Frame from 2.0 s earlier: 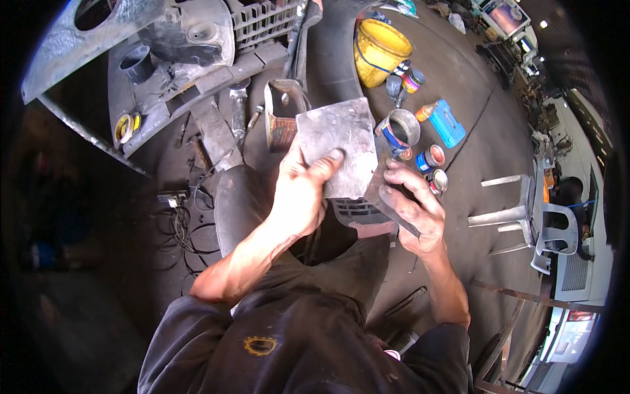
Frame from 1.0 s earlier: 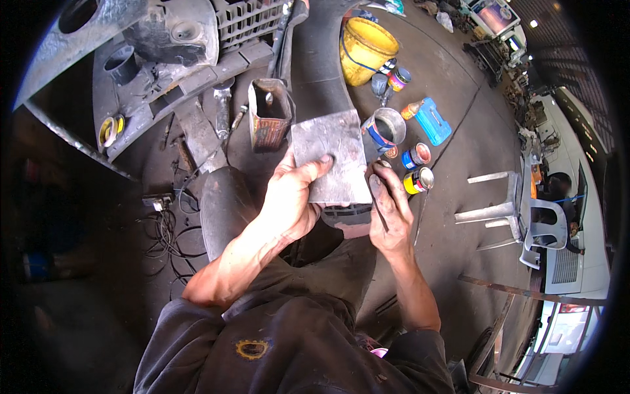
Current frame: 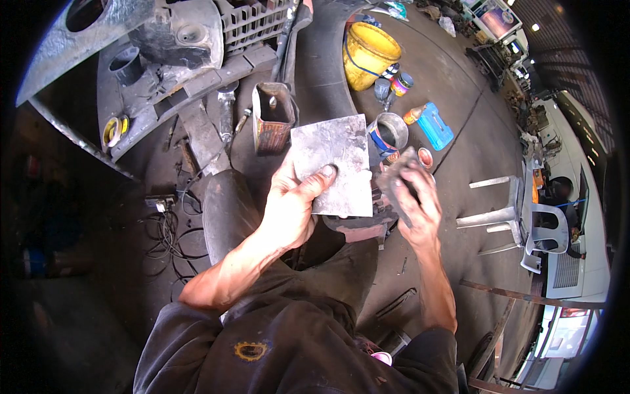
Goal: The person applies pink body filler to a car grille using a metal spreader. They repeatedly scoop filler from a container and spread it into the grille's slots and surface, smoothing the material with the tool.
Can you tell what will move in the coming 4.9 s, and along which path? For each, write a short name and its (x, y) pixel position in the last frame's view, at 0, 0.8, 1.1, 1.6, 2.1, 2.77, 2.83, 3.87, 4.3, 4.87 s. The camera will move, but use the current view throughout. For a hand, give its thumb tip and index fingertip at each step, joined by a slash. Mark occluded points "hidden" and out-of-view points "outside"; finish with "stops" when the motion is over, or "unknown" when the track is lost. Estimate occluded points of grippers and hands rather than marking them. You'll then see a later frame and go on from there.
square metal spreader plate: (333, 165) (302, 147) (318, 97) (273, 119) (187, 125) (264, 127) (266, 126) (329, 138) (342, 157) (341, 155)
square metal spreader plate: (399, 185) (340, 185) (324, 137) (305, 86) (208, 76) (292, 99) (294, 98) (356, 118) (359, 131) (354, 125)
left hand: (332, 171)/(333, 145) (297, 145)/(301, 128) (299, 86)/(315, 83) (257, 114)/(262, 111) (177, 130)/(178, 121) (254, 123)/(253, 117) (255, 125)/(254, 119) (323, 138)/(327, 133) (341, 157)/(343, 151) (341, 156)/(344, 149)
right hand: (392, 201)/(393, 183) (336, 198)/(329, 169) (386, 154)/(396, 132) (391, 118)/(389, 113) (385, 136)/(381, 134) (396, 135)/(387, 129) (395, 135)/(386, 130) (404, 288)/(405, 283) (397, 189)/(398, 182) (357, 181)/(364, 164)

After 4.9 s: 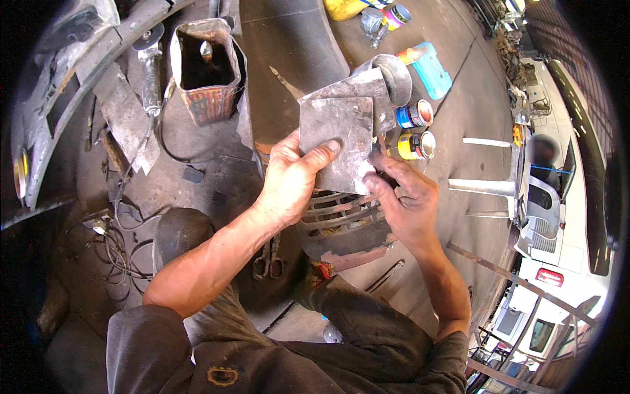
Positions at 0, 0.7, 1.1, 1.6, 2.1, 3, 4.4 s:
square metal spreader plate: (337, 143) (401, 145) (398, 150) (370, 117) (358, 106) (377, 122) (349, 107)
square metal spreader plate: (362, 89) (437, 125) (413, 132) (369, 82) (372, 82) (379, 81) (342, 65)
left hand: (337, 146)/(340, 130) (401, 140)/(404, 132) (400, 144)/(394, 140) (370, 117)/(370, 106) (358, 102)/(356, 89) (376, 131)/(377, 115) (350, 108)/(349, 94)
right hand: (363, 190)/(376, 160) (408, 207)/(417, 166) (410, 187)/(416, 173) (394, 195)/(391, 176) (405, 188)/(398, 175) (402, 190)/(392, 159) (411, 188)/(396, 170)

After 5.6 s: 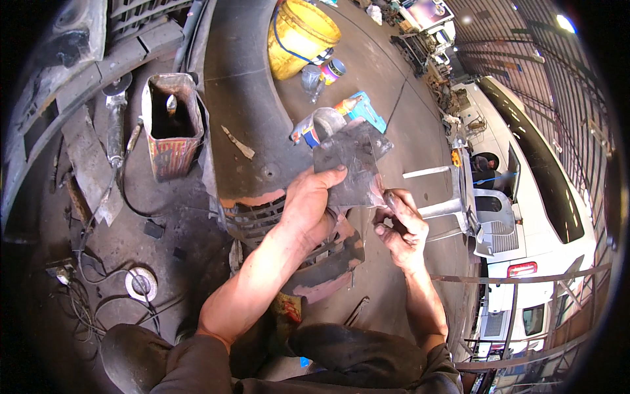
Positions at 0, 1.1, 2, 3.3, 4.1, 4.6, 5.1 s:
square metal spreader plate: (348, 175) (362, 201) (363, 195) (375, 191) (313, 123) (97, 96) (31, 232)
square metal spreader plate: (366, 141) (379, 171) (373, 163) (384, 152) (267, 89) (81, 46) (18, 187)
left hand: (336, 166)/(348, 157) (354, 195)/(364, 186) (354, 189)/(363, 181) (365, 186)/(371, 172) (283, 104)/(279, 83) (60, 102)/(64, 88) (26, 250)/(24, 239)
right hand: (375, 230)/(384, 194) (376, 226)/(408, 183) (384, 250)/(415, 187) (404, 291)/(394, 230) (364, 361)/(364, 362) (356, 145)/(349, 137) (343, 134)/(347, 133)

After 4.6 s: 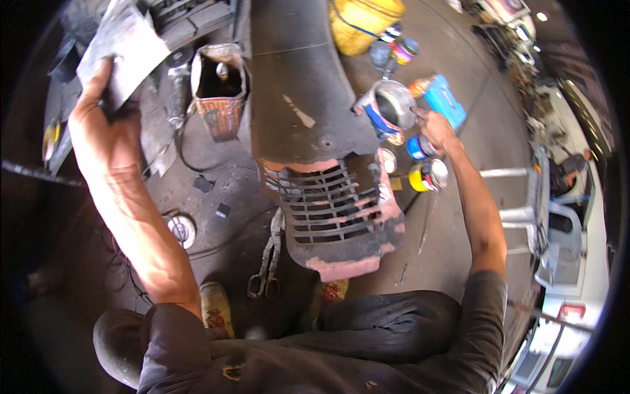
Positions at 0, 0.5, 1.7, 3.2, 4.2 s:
square metal spreader plate: (130, 61) (76, 172) (158, 198) (164, 193) (166, 192)
square metal spreader plate: (110, 28) (68, 137) (154, 163) (161, 160) (162, 160)
left hand: (96, 68)/(101, 59) (68, 186)/(68, 178) (150, 206)/(152, 198) (156, 200)/(158, 193) (158, 199)/(158, 192)
right hand: (421, 123)/(414, 114) (409, 110)/(414, 111) (410, 194)/(389, 183) (404, 196)/(384, 186) (407, 189)/(390, 174)

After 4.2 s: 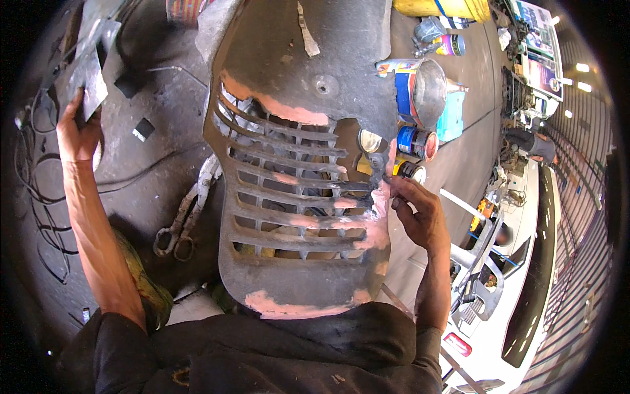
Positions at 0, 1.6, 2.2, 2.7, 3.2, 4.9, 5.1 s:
square metal spreader plate: (91, 87) hidden hidden (52, 70) (52, 63) (69, 53) (70, 55)
square metal spreader plate: (102, 39) hidden hidden hidden hidden (77, 14) (77, 16)
right hand: (400, 201)/(392, 175) (335, 371)/(336, 364) (443, 263)/(436, 243) (404, 206)/(388, 183) (394, 204)/(381, 183) (406, 231)/(381, 208) (400, 219)/(378, 197)

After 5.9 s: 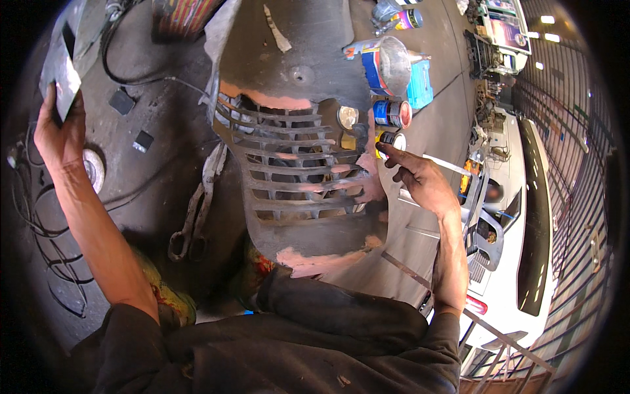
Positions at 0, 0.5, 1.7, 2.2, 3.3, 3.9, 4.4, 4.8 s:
square metal spreader plate: (62, 84) (57, 79) (51, 82) hidden hidden (24, 125) (26, 121) (31, 118)
right hand: (407, 176)/(383, 147) (386, 177)/(368, 156) (399, 173)/(395, 141) (390, 61)/(383, 56) (366, 211)/(369, 203) (368, 214)/(366, 203) (379, 183)/(368, 161) (378, 178)/(367, 153)

